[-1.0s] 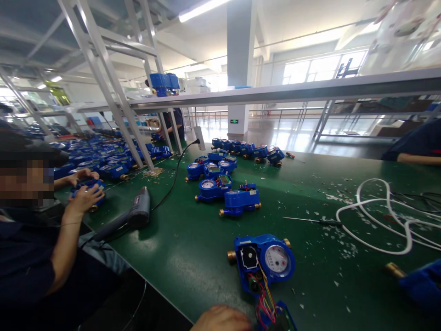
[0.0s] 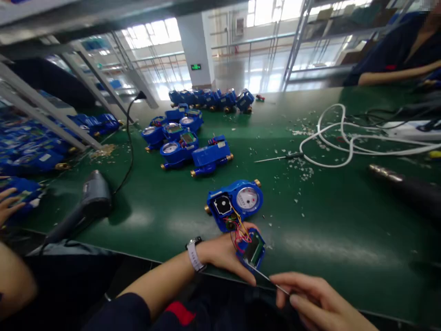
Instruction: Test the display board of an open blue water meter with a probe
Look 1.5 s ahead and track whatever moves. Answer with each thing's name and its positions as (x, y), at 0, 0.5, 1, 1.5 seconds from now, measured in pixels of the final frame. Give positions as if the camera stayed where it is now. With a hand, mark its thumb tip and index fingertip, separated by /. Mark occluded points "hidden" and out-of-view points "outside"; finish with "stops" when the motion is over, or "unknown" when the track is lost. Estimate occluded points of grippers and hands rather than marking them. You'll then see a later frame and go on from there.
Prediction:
display board in blue housing: (252, 249) (256, 252) (258, 253) (260, 255)
left hand: (255, 297)/(262, 234) (260, 293)/(264, 232) (261, 289)/(267, 235) (257, 300)/(270, 240)
right hand: (284, 296)/(268, 283) (304, 312)/(272, 285) (292, 311)/(257, 271) (287, 311)/(251, 273)

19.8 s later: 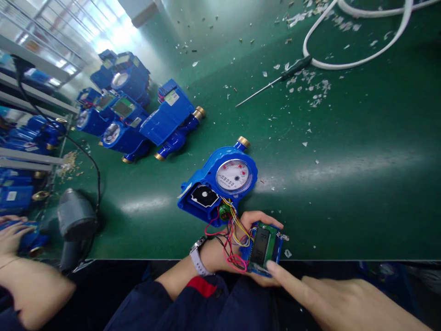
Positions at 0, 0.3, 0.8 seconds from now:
left hand: (269, 300)/(271, 223) (266, 306)/(272, 224) (269, 309)/(274, 225)
right hand: (328, 304)/(268, 267) (318, 303)/(255, 267) (298, 293)/(258, 264)

